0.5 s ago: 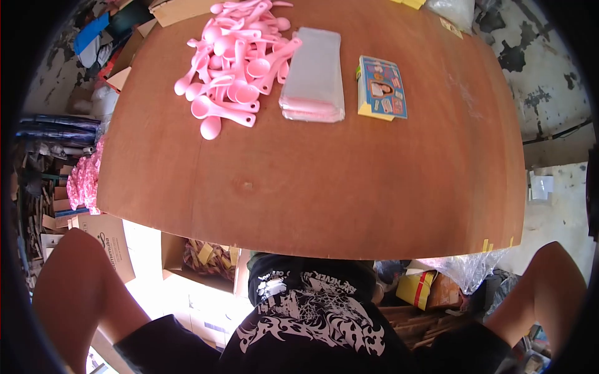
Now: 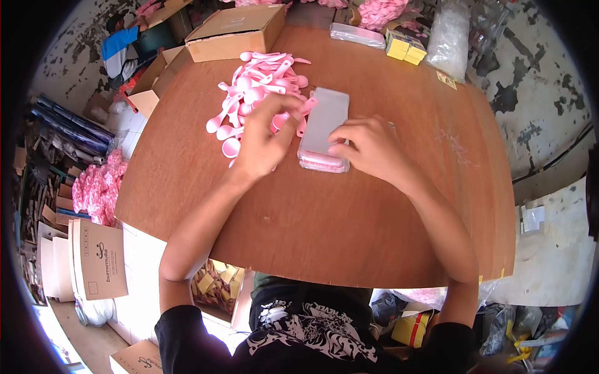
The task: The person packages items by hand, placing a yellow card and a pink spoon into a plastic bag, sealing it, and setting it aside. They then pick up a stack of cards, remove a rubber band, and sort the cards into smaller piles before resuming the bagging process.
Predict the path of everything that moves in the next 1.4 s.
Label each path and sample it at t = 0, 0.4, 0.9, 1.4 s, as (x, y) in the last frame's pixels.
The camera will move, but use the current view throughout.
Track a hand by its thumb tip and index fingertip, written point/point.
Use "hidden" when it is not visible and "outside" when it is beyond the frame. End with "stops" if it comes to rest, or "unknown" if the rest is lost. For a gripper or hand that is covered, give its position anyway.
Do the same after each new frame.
left hand: (292, 110)/(298, 103) (282, 150)/(303, 138) (304, 148)/(312, 123) (308, 127)/(307, 120)
right hand: (339, 144)/(337, 140) (329, 139)/(329, 137) (340, 146)/(341, 145) (388, 166)/(386, 153)

